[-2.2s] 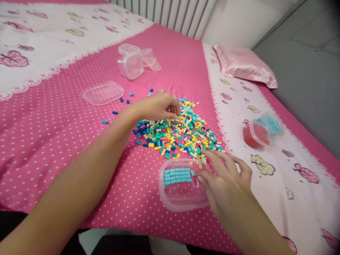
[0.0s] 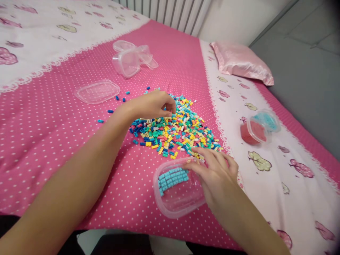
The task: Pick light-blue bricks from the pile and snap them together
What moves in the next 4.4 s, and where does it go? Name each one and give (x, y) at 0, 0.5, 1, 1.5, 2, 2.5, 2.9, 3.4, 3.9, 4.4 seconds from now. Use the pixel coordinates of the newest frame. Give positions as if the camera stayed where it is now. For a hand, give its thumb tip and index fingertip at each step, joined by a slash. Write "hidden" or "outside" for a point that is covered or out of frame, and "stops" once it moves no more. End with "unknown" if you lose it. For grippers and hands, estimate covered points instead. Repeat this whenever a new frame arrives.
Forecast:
left hand: (170, 115)/(172, 116) (170, 115)/(172, 116) (170, 115)/(172, 116) (169, 115)/(172, 115) (169, 115)/(172, 116) (168, 115)/(172, 115) (169, 115)/(171, 115) (168, 114)/(170, 115) (163, 107)/(167, 109) (130, 113)/(138, 111)
right hand: (204, 172)/(183, 169) (210, 170)/(191, 168) (206, 172)/(189, 171) (204, 175)/(192, 186) (194, 174)/(179, 175) (191, 177)/(172, 175) (188, 179)/(169, 176) (191, 178)/(169, 175) (212, 153)/(200, 151) (185, 206)/(180, 146)

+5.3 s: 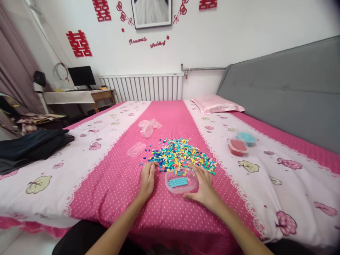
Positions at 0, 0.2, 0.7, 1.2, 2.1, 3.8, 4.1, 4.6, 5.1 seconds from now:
clear plastic tub holding light-blue bricks: (181, 181) (176, 182) (176, 180) (177, 181) (176, 183) (177, 183) (177, 184) (174, 185) (172, 184)
slab of joined light-blue bricks: (178, 182) (173, 183) (174, 180) (174, 182) (174, 180) (174, 183) (174, 183) (169, 184) (168, 186)
left hand: (160, 166)/(158, 163) (162, 174)/(162, 169) (175, 192)/(164, 167) (176, 192)/(165, 166) unknown
right hand: (182, 194)/(186, 163) (178, 191)/(183, 163) (176, 192)/(182, 166) (176, 193)/(182, 168) (178, 199)/(185, 170) (178, 157)/(178, 151) (182, 154)/(184, 156) (179, 188)/(177, 191) (179, 186)/(176, 190)

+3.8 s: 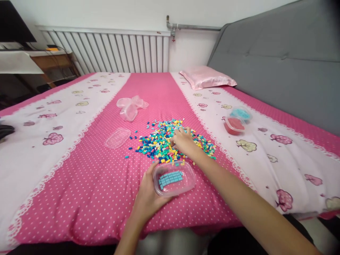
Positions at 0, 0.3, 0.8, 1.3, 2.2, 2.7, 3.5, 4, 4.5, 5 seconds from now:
clear plastic tub holding light-blue bricks: (174, 178) (175, 179) (172, 184) (171, 184) (171, 184) (171, 184) (172, 182) (177, 180) (181, 179) (183, 179)
slab of joined light-blue bricks: (171, 178) (171, 179) (165, 183) (165, 184) (165, 186) (164, 186) (164, 185) (171, 179) (176, 178) (179, 178)
left hand: (173, 193)/(157, 163) (174, 192)/(159, 164) (178, 194)/(164, 167) (178, 193)/(164, 166) (179, 194)/(165, 165) (179, 193)/(165, 165) (179, 193)/(165, 166) (180, 197)/(164, 164) (181, 217)/(158, 171) (188, 203)/(168, 186)
right hand: (171, 144)/(170, 137) (177, 140)/(179, 143) (178, 183)/(176, 188) (176, 180)/(173, 185) (176, 180)/(170, 182) (175, 182)/(170, 183) (174, 182)/(170, 184) (201, 148)/(201, 154) (205, 164)/(196, 160) (201, 168)/(192, 163)

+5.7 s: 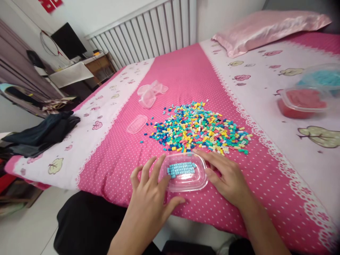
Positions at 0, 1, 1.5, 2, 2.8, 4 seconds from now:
left hand: (186, 195)/(173, 180) (167, 182)/(170, 180) (166, 181)/(168, 174) (165, 181)/(169, 175) (162, 180)/(167, 172) (164, 178)/(167, 173)

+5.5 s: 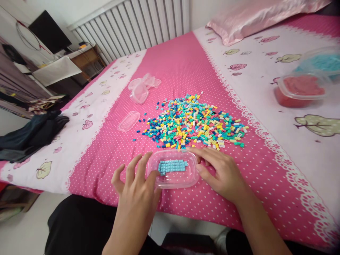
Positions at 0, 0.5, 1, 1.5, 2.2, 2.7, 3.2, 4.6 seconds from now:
left hand: (154, 179)/(159, 176) (154, 179)/(160, 165) (154, 178)/(161, 166) (154, 180)/(162, 165) (153, 179)/(163, 164) (171, 184)/(172, 166) (175, 186)/(178, 166) (172, 182)/(178, 167)
right hand: (196, 164)/(187, 152) (196, 164)/(187, 151) (196, 163)/(187, 152) (196, 164)/(187, 152) (196, 164)/(187, 150) (192, 170)/(184, 165) (190, 170)/(185, 168) (187, 169)/(178, 157)

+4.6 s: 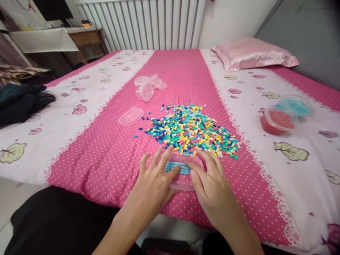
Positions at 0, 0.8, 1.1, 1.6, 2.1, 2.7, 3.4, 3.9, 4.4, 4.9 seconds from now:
left hand: (173, 183)/(180, 168) (170, 183)/(176, 163) (169, 181)/(177, 164) (163, 176)/(172, 160) (162, 177)/(171, 159) (165, 178)/(172, 167) (161, 177)/(168, 166) (163, 178)/(168, 170) (165, 179)/(168, 172) (165, 179)/(168, 176)
right hand: (193, 171)/(183, 160) (194, 172)/(184, 162) (193, 172)/(184, 164) (193, 172)/(185, 163) (193, 171)/(185, 162) (193, 172)/(185, 172) (193, 172)/(186, 173) (194, 175)/(186, 174) (192, 174)/(186, 178) (192, 174)/(185, 178)

